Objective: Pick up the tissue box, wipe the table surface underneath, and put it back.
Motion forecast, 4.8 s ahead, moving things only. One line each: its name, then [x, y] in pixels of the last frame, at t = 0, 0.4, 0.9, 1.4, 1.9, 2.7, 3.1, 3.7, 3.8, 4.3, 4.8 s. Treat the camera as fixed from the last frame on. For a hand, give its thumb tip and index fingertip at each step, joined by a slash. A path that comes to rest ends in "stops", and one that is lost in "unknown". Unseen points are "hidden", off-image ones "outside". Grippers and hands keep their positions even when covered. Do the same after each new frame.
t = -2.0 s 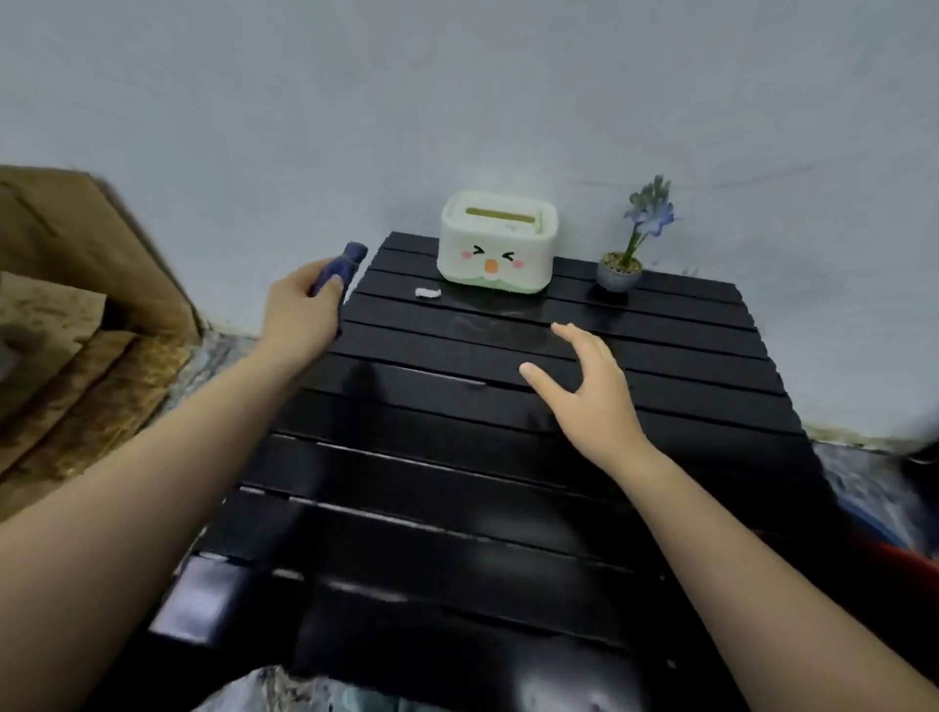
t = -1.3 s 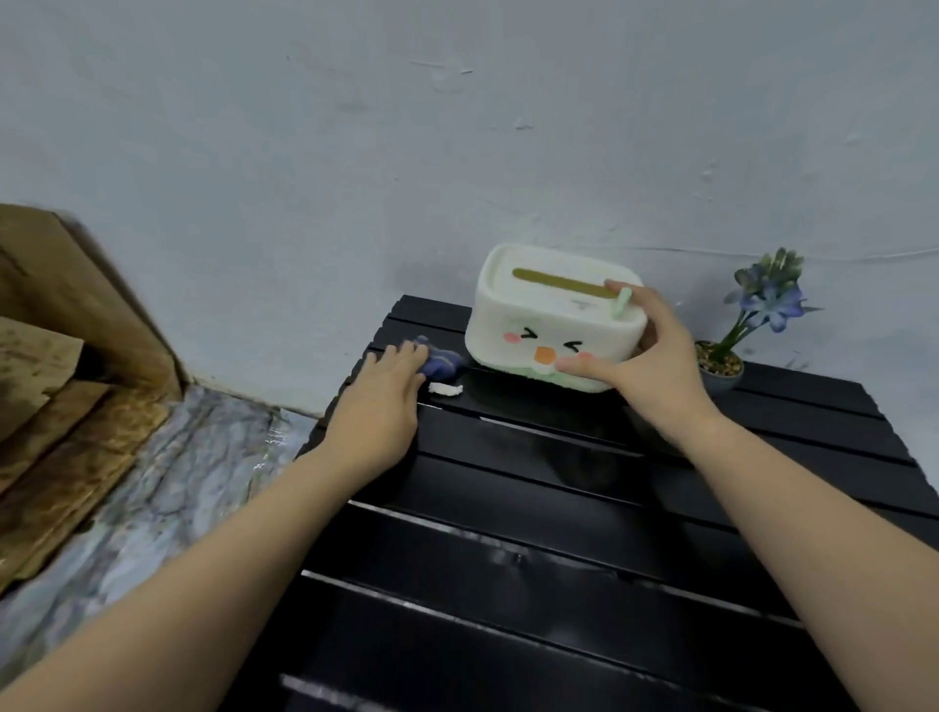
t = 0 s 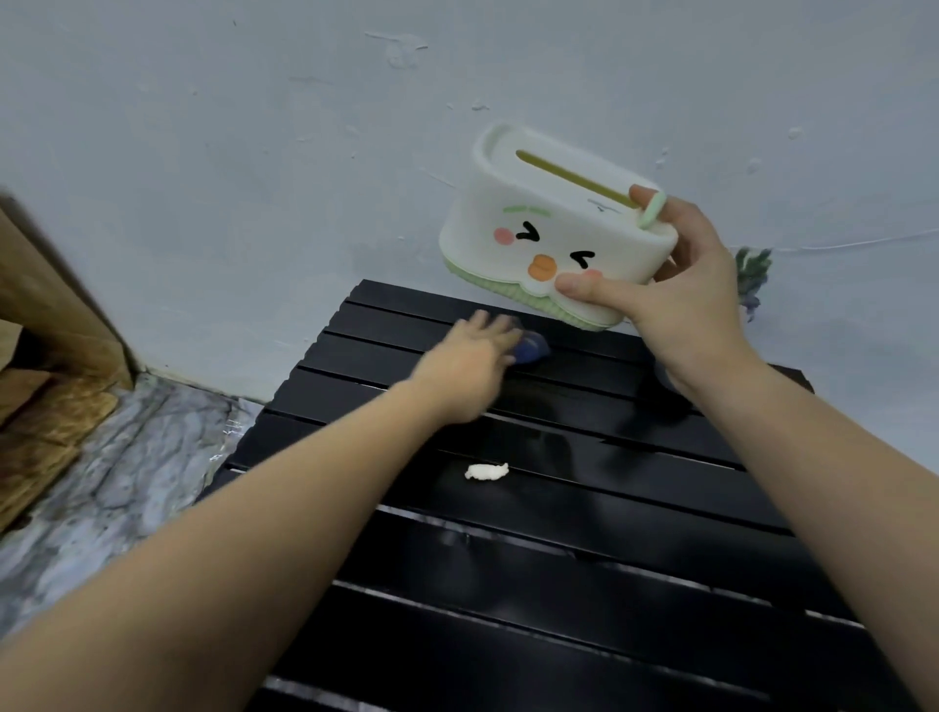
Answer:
white tissue box with cartoon face: [555, 230] [527, 275] [503, 294] [504, 320] stops
blue wiping cloth: [519, 348] [406, 326] [609, 475] [383, 377] [523, 470] outside [459, 462] [932, 649] [823, 591] outside outside
left hand: [505, 355]/[518, 330] [401, 342]/[398, 323] [593, 469]/[625, 439] [374, 401]/[381, 368] [507, 483]/[538, 455] outside [461, 526]/[448, 481] [928, 672]/[925, 626] [831, 638]/[824, 579] outside outside
right hand: [566, 281]/[626, 196] [532, 315]/[583, 242] [512, 332]/[550, 257] [518, 394]/[584, 327] [675, 690]/[682, 620] outside outside outside outside outside outside

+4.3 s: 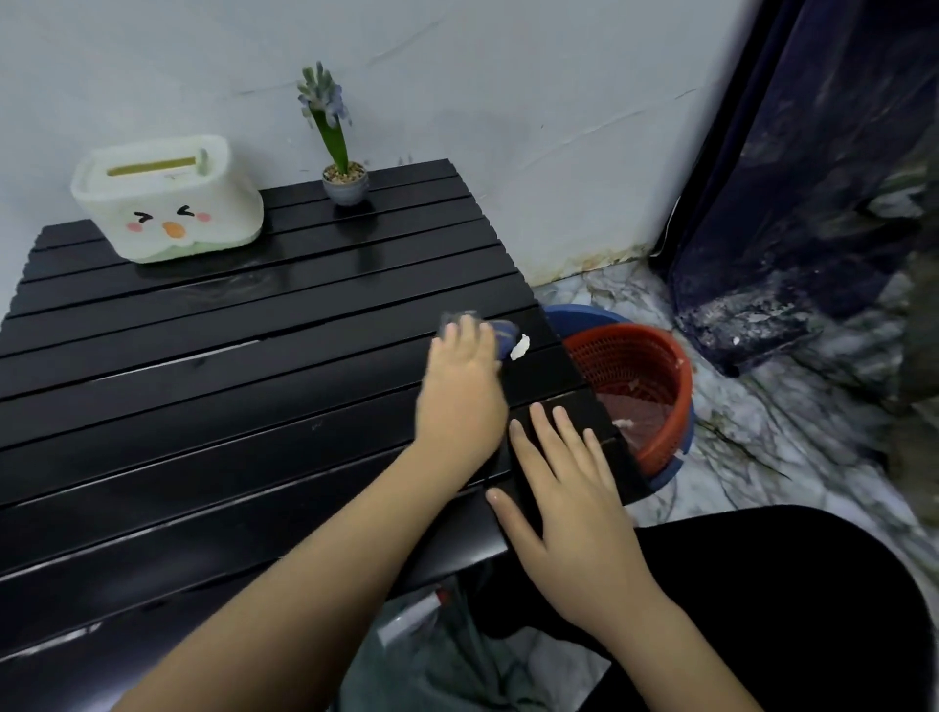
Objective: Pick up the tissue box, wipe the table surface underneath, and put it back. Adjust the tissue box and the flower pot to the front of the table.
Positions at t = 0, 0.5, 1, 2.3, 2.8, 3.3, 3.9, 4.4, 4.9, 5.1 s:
blue wiping cloth: [491, 335] [507, 372] [300, 503] [564, 457] [210, 595] outside [5, 625] stops
left hand: [485, 367]/[481, 328] [478, 399]/[504, 367] [267, 559]/[305, 496] [532, 489]/[577, 457] [151, 676]/[206, 604] outside [62, 559]/outside [152, 280]/[54, 193] [141, 248]/[50, 145] [133, 249]/[49, 147]
right hand: [494, 484]/[511, 419] [501, 497]/[533, 422] [535, 520]/[569, 441] [578, 521]/[631, 460] [543, 534]/[557, 438] [206, 588]/[221, 512] [186, 542]/[200, 487] [128, 273]/[137, 183] [212, 234]/[219, 143] [211, 229]/[221, 144]

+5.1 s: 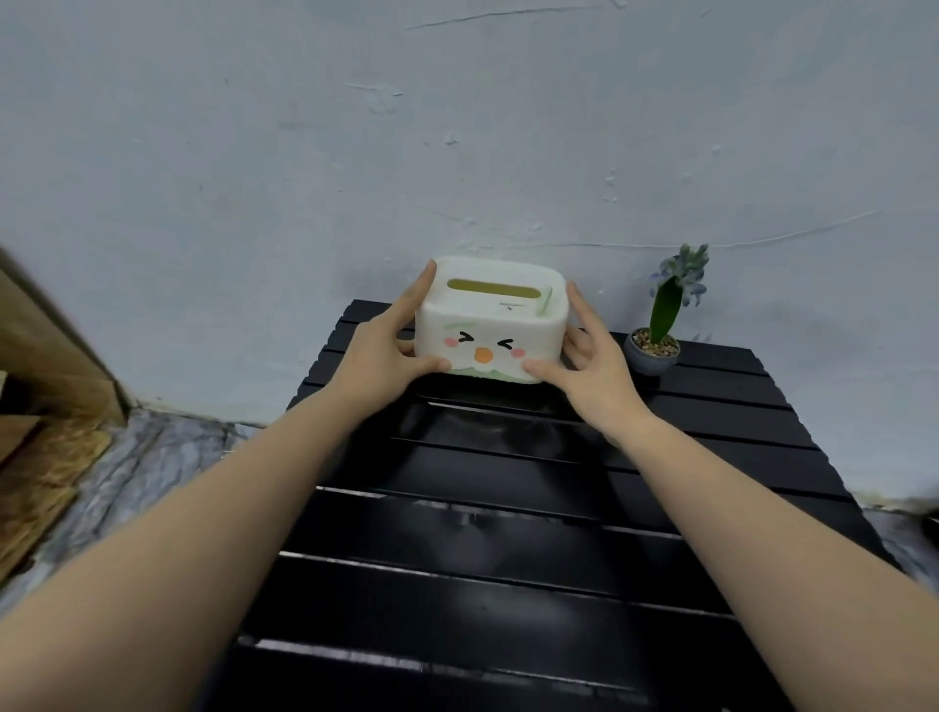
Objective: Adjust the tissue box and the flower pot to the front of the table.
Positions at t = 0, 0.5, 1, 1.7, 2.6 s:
white tissue box with cartoon face: [491, 321] [499, 420] [491, 431] stops
small gray pot with blue flower: [651, 352] [651, 352] [651, 352] [651, 352] [662, 439]
left hand: [446, 366]/[435, 263] [439, 496]/[420, 363] [463, 527]/[362, 382] [702, 539]/[693, 497] [666, 588]/[659, 558]
right hand: [525, 371]/[565, 291] [550, 501]/[600, 385] [612, 525]/[654, 409] [672, 396]/[672, 355] [647, 463]/[641, 415]

